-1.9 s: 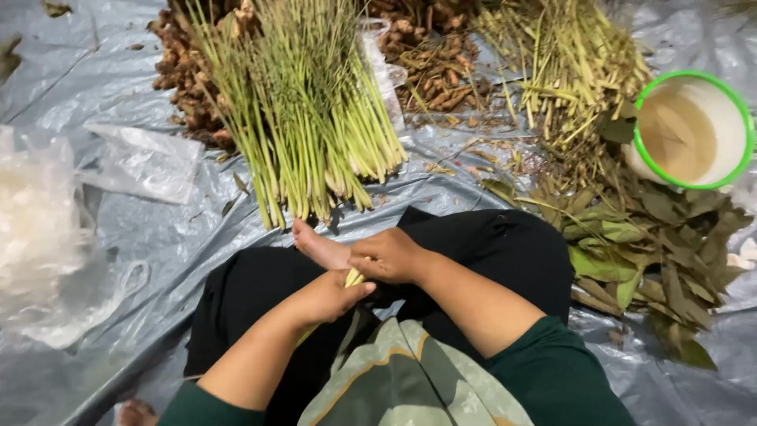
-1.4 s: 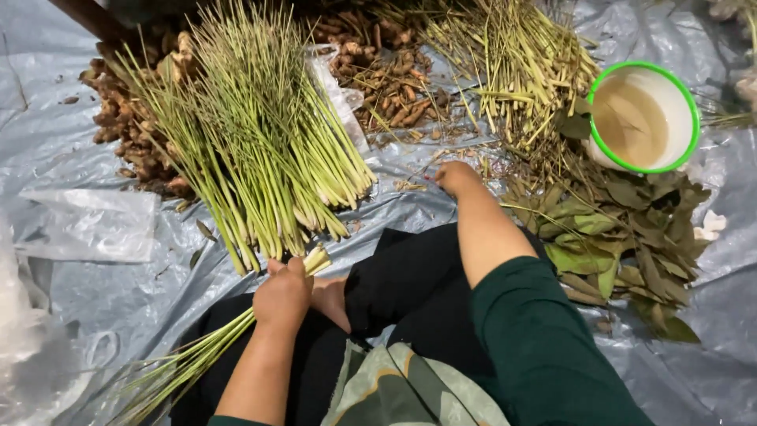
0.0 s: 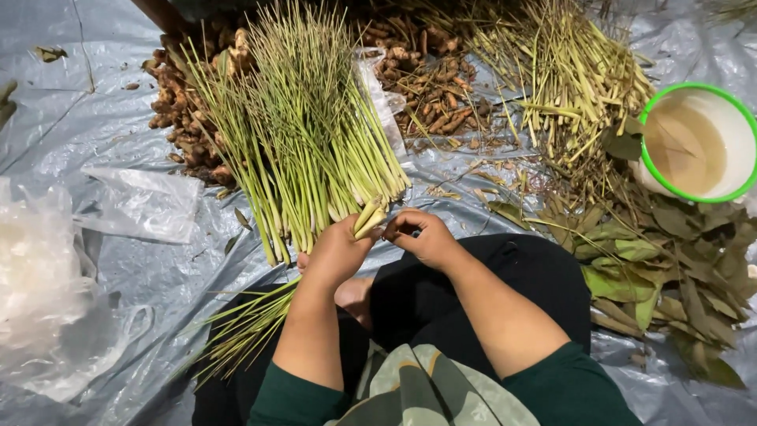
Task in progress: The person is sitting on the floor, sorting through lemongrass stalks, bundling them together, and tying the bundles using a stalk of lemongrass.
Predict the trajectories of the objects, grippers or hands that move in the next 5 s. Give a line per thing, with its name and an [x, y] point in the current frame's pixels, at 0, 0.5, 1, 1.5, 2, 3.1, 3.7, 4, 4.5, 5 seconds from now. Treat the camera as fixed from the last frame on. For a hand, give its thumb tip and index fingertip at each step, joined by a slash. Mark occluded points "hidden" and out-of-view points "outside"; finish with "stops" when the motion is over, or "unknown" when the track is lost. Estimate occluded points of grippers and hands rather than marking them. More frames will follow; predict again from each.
small bundle of lemongrass stalks: [287, 296] [286, 294] [284, 293] [286, 293] [287, 293] [292, 292] [283, 304] [281, 300] [301, 276] [307, 276]
left hand: [376, 237]/[370, 232] [373, 240]/[371, 233] [371, 239]/[368, 231] [372, 241]/[368, 236] [372, 245]/[368, 235] [382, 254]/[377, 250] [381, 248]/[368, 234] [362, 233]/[356, 232] [380, 237]/[369, 228] [387, 249]/[384, 239]
right hand: [389, 239]/[390, 237] [388, 233]/[388, 231] [402, 206]/[394, 197] [395, 219]/[394, 214] [382, 238]/[381, 224] [389, 266]/[383, 209] [385, 243]/[396, 207] [393, 254]/[385, 261] [421, 217]/[408, 192] [410, 236]/[406, 210]

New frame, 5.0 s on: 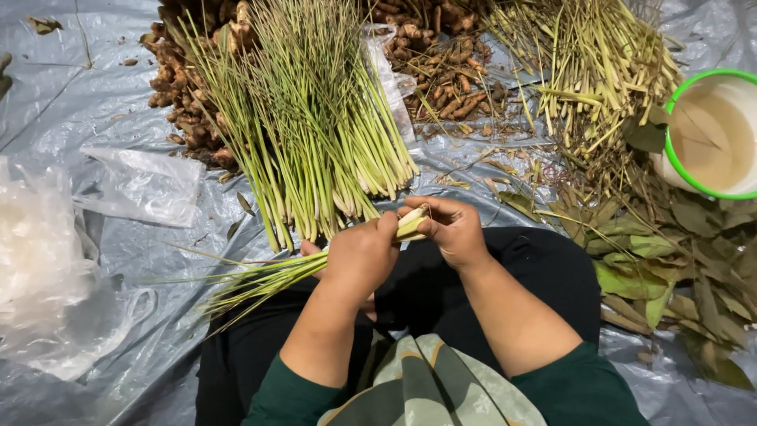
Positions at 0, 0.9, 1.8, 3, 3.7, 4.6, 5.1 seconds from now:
small bundle of lemongrass stalks: [307, 265] [318, 133] [282, 166] [270, 167] [272, 192] outside outside
left hand: [391, 240]/[388, 229] [334, 193]/[280, 176] [318, 188]/[313, 180] [304, 186]/[316, 199] [279, 180]/[297, 189] unknown
right hand: [416, 227]/[412, 199] [386, 223]/[382, 208] [365, 256]/[361, 264] [364, 245]/[359, 248] [368, 259]/[360, 230] outside outside

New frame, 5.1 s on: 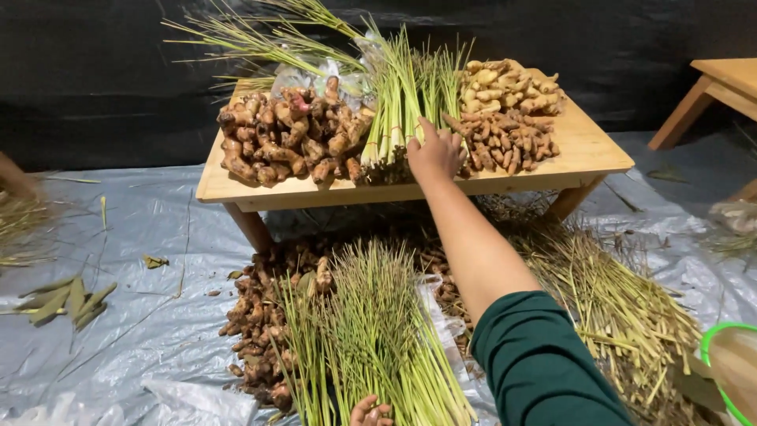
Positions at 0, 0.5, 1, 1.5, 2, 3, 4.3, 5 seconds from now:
small bundle of lemongrass stalks: [409, 95] [417, 114] [417, 114] hidden hidden hidden hidden hidden
right hand: [415, 137]/[422, 122] [418, 139]/[423, 122] [447, 314]/[439, 258] outside outside outside outside outside

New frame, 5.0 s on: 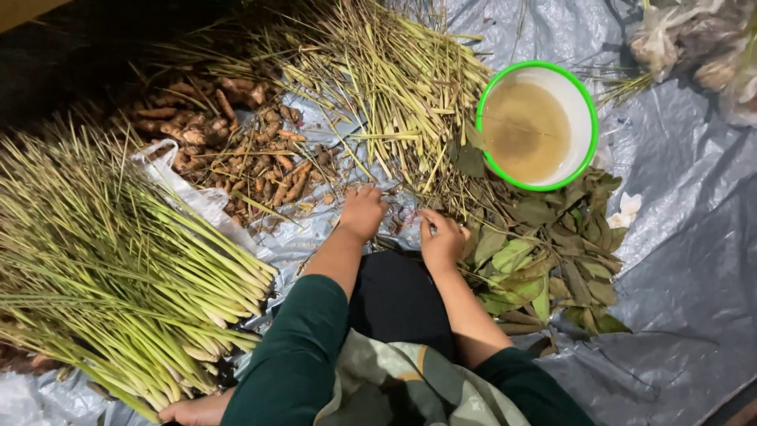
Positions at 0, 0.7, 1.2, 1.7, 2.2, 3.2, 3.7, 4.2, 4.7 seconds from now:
bunch of small rubber bands: hidden [397, 212] [393, 216] [389, 220] [385, 224] [372, 218] [307, 239] [228, 265] [208, 282]
left hand: [381, 213]/[381, 209] [387, 209]/[395, 204] [368, 208]/[366, 202] [339, 218]/[328, 205] [380, 230]/[379, 218] [363, 223]/[361, 214] [307, 241]/[305, 235] [218, 270]/[228, 271] [205, 286]/[216, 288]
right hand: [422, 220]/[423, 212] [402, 218]/[407, 204] [416, 207]/[411, 202] [410, 214]/[415, 209] [397, 221]/[398, 209] [384, 221]/[386, 215] [311, 246]/[309, 239] [226, 254]/[225, 249] [217, 279]/[214, 276]

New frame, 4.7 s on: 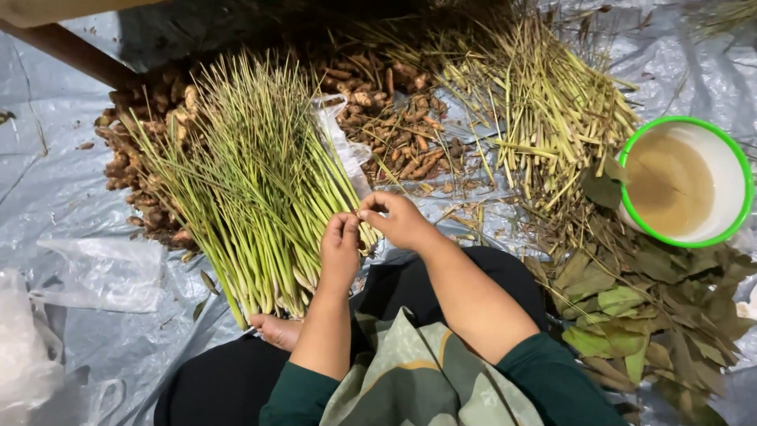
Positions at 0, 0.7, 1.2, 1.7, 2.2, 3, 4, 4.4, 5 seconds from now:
bunch of small rubber bands: [356, 215] [357, 218] [360, 215] [355, 220] [364, 220] hidden [377, 228] [376, 232] hidden
left hand: [352, 217]/[359, 222] [358, 219]/[359, 220] [356, 220]/[358, 221] [341, 214]/[352, 210] [359, 219]/[357, 204] [365, 228]/[366, 219] [387, 235]/[377, 217] [375, 231]/[374, 218] [367, 232]/[369, 223]
right hand: [364, 215]/[361, 212] [379, 188]/[376, 185] [359, 217]/[361, 205] [365, 215]/[368, 218] [385, 221]/[385, 220] [448, 183]/[445, 190] [387, 234]/[389, 230] [391, 231]/[391, 224] [391, 186]/[394, 179]

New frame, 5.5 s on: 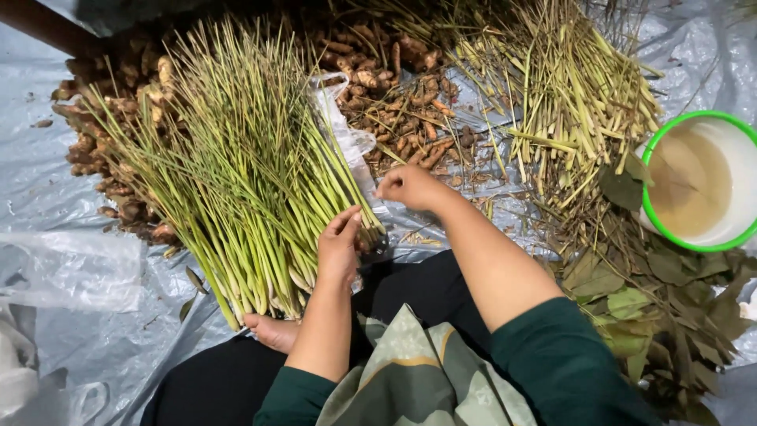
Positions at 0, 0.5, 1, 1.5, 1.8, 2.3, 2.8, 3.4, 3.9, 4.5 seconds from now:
left hand: [359, 216]/[358, 208] [358, 216]/[360, 215] [343, 215]/[348, 218] [351, 217]/[354, 218] [363, 222]/[365, 223] [362, 231]/[362, 228] [345, 222]/[338, 221] [352, 218]/[355, 205] stops
right hand: [382, 197]/[380, 196] [380, 201]/[378, 193] [369, 203]/[364, 200] [363, 217]/[363, 213] [363, 206]/[361, 204] [360, 202]/[360, 203] [368, 216]/[365, 209] [395, 149]/[397, 146] [395, 148]/[401, 146] [368, 215]/[367, 213]

